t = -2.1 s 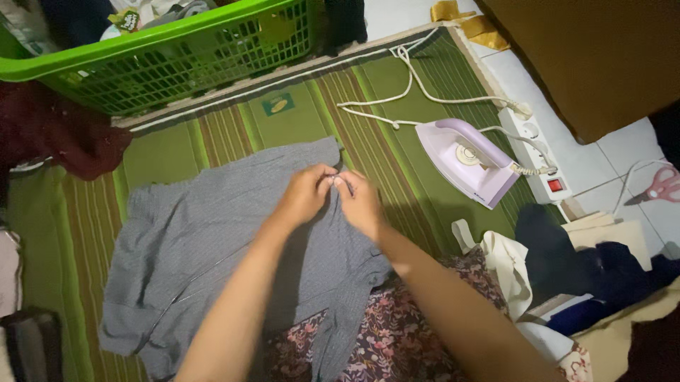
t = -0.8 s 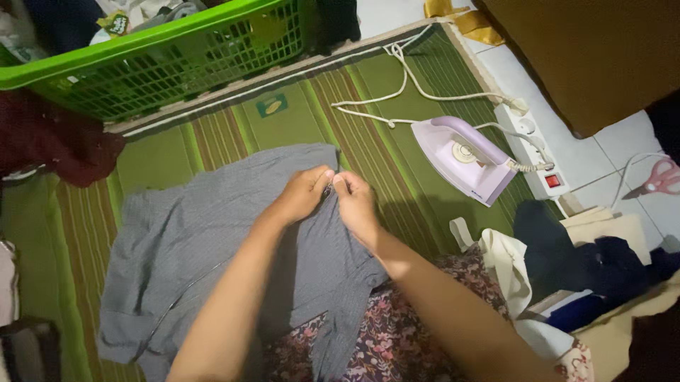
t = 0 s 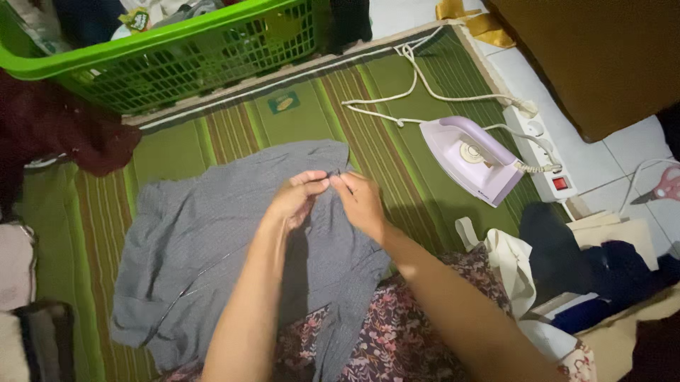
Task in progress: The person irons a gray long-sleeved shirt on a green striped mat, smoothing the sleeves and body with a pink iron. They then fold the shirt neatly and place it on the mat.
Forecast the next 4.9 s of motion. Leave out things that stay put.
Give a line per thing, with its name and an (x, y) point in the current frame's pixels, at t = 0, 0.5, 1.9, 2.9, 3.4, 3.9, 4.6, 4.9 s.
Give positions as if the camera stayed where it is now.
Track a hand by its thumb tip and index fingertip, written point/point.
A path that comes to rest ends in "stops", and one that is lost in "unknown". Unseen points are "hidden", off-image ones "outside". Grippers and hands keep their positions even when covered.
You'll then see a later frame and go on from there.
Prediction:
gray long-sleeved shirt: (234, 249) (270, 205) (274, 232) (273, 237) (268, 259) (247, 195) (128, 97) (277, 250)
left hand: (326, 182)/(328, 175) (288, 219)/(280, 217) (171, 286)/(169, 284) (127, 205)/(138, 209) (84, 246)/(107, 243) outside outside (87, 350)/(110, 336)
right hand: (335, 180)/(345, 190) (378, 151)/(375, 166) (367, 196)/(383, 181) (372, 117)/(366, 116) (378, 151)/(371, 158) (390, 3)/(382, 9) outside (454, 192)/(442, 191)

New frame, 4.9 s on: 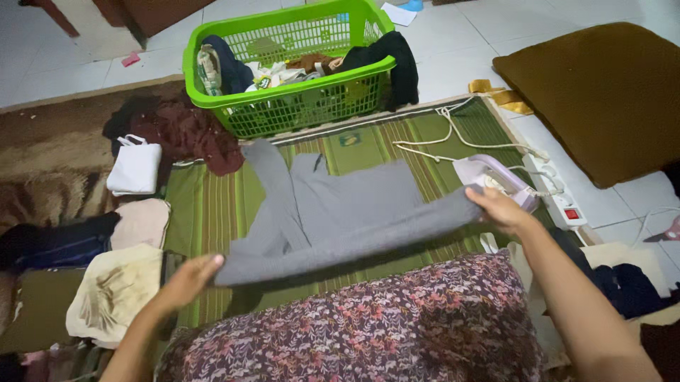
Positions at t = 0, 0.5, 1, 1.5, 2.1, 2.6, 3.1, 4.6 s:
gray long-sleeved shirt: (340, 218) (304, 95) (338, 186) (345, 218) (342, 223) (340, 214) (349, 216) (337, 208)
left hand: (218, 261)/(226, 264) (111, 51)/(119, 61) (227, 232)/(226, 230) (266, 271)/(258, 268) (293, 167)/(276, 173) (280, 150)/(283, 150) (265, 127)/(259, 145) (237, 197)/(233, 208)
right hand: (466, 191)/(459, 195) outside/(486, 2) (466, 160)/(464, 166) (426, 227)/(437, 223) (334, 170)/(335, 169) (329, 144)/(326, 144) (359, 113)/(361, 86) (412, 143)/(416, 135)

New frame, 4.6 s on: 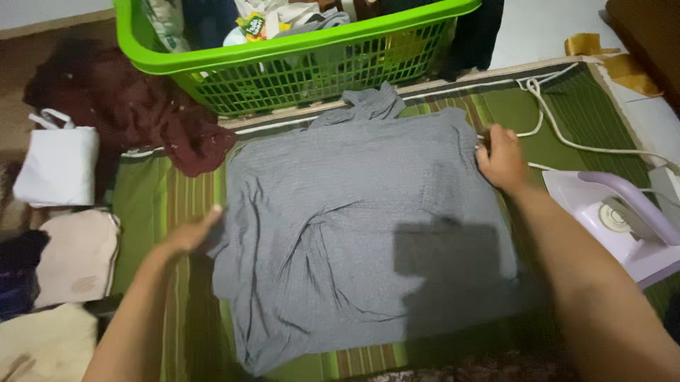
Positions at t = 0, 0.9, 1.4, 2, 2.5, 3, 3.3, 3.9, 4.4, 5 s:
gray long-sleeved shirt: (361, 233) (349, 233) (355, 236) (353, 244) (354, 259) (350, 252) (348, 250) (361, 262) (358, 265) (359, 241)
left hand: (218, 209)/(215, 218) (234, 274)/(236, 280) (265, 282)/(251, 269) outside outside outside/(315, 365) (277, 330)/(262, 334) outside (247, 318)/(223, 323) (241, 180)/(228, 186)
right hand: (480, 145)/(488, 133) (474, 258)/(501, 259) (486, 249)/(507, 257) (503, 264)/(497, 259) (504, 291)/(517, 291) (502, 309)/(507, 282) (508, 320)/(514, 304) (509, 301)/(533, 309) (611, 323)/(617, 324) (449, 156)/(475, 144)

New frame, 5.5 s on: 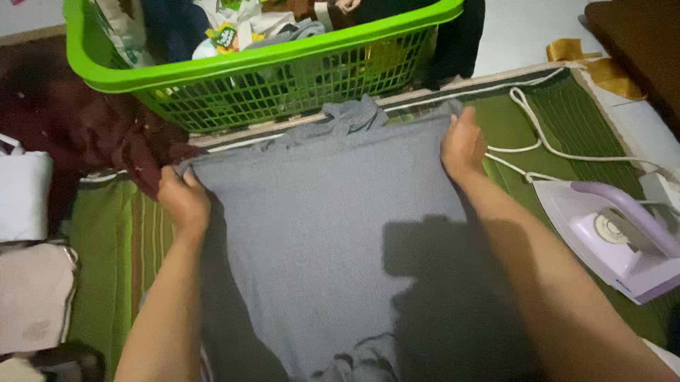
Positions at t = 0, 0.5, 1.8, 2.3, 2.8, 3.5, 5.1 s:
gray long-sleeved shirt: (335, 244) (338, 245) (336, 240) (326, 238) (323, 240) (334, 258) (311, 269)
left hand: (188, 175)/(180, 178) (311, 264)/(299, 223) (213, 294)/(232, 279) (209, 290)/(200, 297) (222, 302)/(213, 307) (277, 310)/(263, 277) (314, 308)/(304, 263)
right hand: (453, 118)/(462, 120) (369, 254)/(375, 213) (495, 227)/(487, 228) (480, 223)/(486, 222) (483, 228)/(489, 230) (407, 236)/(416, 222) outside

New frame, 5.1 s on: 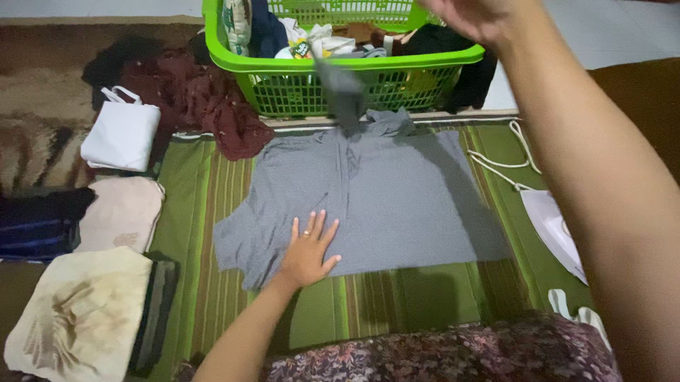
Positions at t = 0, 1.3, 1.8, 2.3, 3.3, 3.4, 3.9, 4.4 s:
left hand: (339, 256)/(336, 220) (342, 261)/(343, 228) (338, 262)/(339, 229) (312, 233)/(294, 209) (291, 236)/(292, 230) (290, 236)/(292, 231) (275, 239)/(283, 235) (267, 259)/(270, 247)
right hand: outside outside (483, 14)/(471, 5) (550, 11)/(543, 13) (487, 205)/(481, 199) (476, 194)/(467, 184) (518, 188)/(519, 179) (530, 212)/(529, 207)

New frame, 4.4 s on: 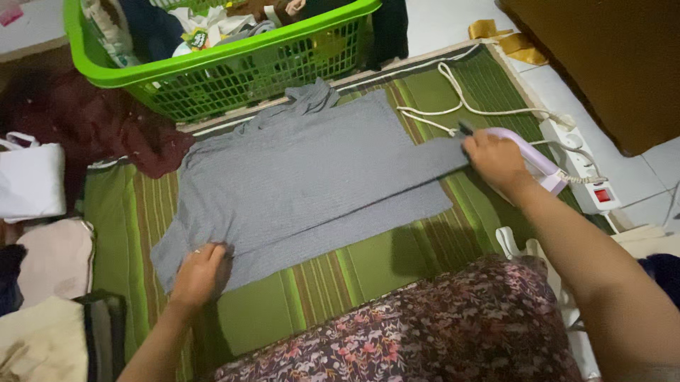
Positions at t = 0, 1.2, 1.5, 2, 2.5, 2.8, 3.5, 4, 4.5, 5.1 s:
gray long-sleeved shirt: (303, 196) (311, 220) (314, 229) (307, 225) (312, 224) (315, 231) (318, 247) (317, 247) (313, 249) (305, 247)
left hand: (223, 263)/(222, 250) (200, 328)/(220, 297) (199, 295)/(189, 281) (154, 276)/(146, 273) (208, 208)/(190, 190) (212, 191)/(208, 184) (207, 251)/(212, 241) (203, 256)/(205, 237) (230, 259)/(225, 250) (231, 261)/(232, 243)
right hand: (477, 153)/(475, 148) (442, 225)/(425, 208) (430, 241)/(415, 211) (374, 191)/(375, 164) (372, 138)/(376, 114) (361, 138)/(355, 129) (398, 170)/(393, 168) (416, 180)/(412, 177) (285, 152)/(305, 144) (378, 138)/(350, 125)

